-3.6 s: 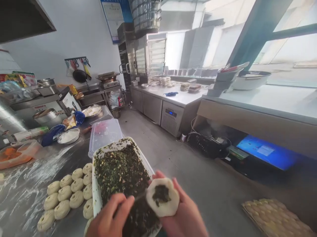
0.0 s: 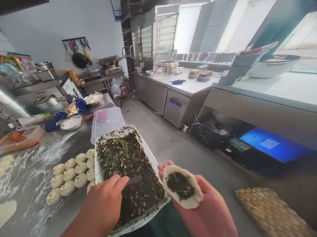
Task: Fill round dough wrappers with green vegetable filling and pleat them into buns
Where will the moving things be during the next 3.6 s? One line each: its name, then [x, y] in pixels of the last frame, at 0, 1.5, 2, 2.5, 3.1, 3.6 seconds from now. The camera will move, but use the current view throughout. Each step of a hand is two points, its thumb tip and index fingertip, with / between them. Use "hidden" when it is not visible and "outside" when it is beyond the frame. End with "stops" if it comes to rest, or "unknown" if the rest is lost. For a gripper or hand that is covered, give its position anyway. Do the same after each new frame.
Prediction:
metal filling spatula: [133, 180] hidden hidden hidden [142, 193] [134, 202]
round dough wrapper: [182, 187] [156, 184] [153, 186] [154, 186] [148, 190] [187, 196]
right hand: [181, 174]/[170, 163] [164, 165]/[154, 164] [161, 165]/[150, 165] [160, 165]/[150, 165] [157, 169]/[146, 168] [186, 183]/[177, 173]

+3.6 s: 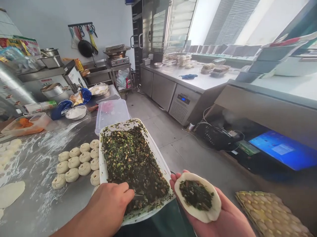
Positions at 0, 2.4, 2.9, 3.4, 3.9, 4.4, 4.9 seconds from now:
metal filling spatula: [139, 196] outside outside outside outside outside outside
round dough wrapper: [197, 197] outside outside outside outside outside outside
left hand: [122, 198]/[128, 205] outside outside outside outside outside outside

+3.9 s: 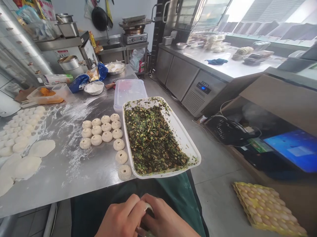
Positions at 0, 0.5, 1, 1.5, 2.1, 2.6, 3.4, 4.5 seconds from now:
metal filling spatula: [144, 232] [142, 225] [146, 229] [148, 230] [147, 226] [152, 226] [153, 224] [150, 229]
round dough wrapper: [148, 212] [149, 212] [150, 211] [150, 210] [150, 206] [149, 206] [149, 205] [150, 208]
left hand: [134, 213]/[143, 214] [137, 204]/[145, 198] [137, 206]/[145, 205] [138, 209]/[146, 213] [137, 201]/[144, 200] [137, 209]/[148, 200] [134, 204]/[148, 193] [136, 208]/[148, 203]
right hand: [144, 219]/[141, 218] [146, 207]/[139, 201] [142, 201]/[142, 207] [147, 211]/[143, 214] [147, 198]/[140, 198] unknown

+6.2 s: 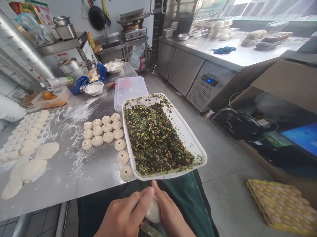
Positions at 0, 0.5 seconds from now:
metal filling spatula: [151, 231] [143, 234]

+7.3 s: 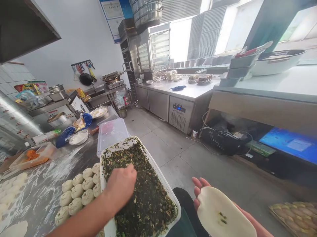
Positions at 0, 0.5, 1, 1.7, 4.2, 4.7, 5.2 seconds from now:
round dough wrapper: hidden hidden [228, 228] [226, 234] [156, 199] [205, 203] [232, 222]

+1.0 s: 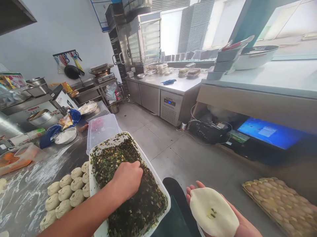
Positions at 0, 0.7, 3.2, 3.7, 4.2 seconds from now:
round dough wrapper: [213, 212] [211, 218] [147, 194] [193, 193] [216, 206]
left hand: [140, 178]/[138, 177] [121, 177]/[127, 179] unknown
right hand: [211, 201]/[199, 186] [207, 204]/[196, 190] [154, 171]/[144, 169] [190, 181]/[179, 166] [212, 202]/[204, 181]

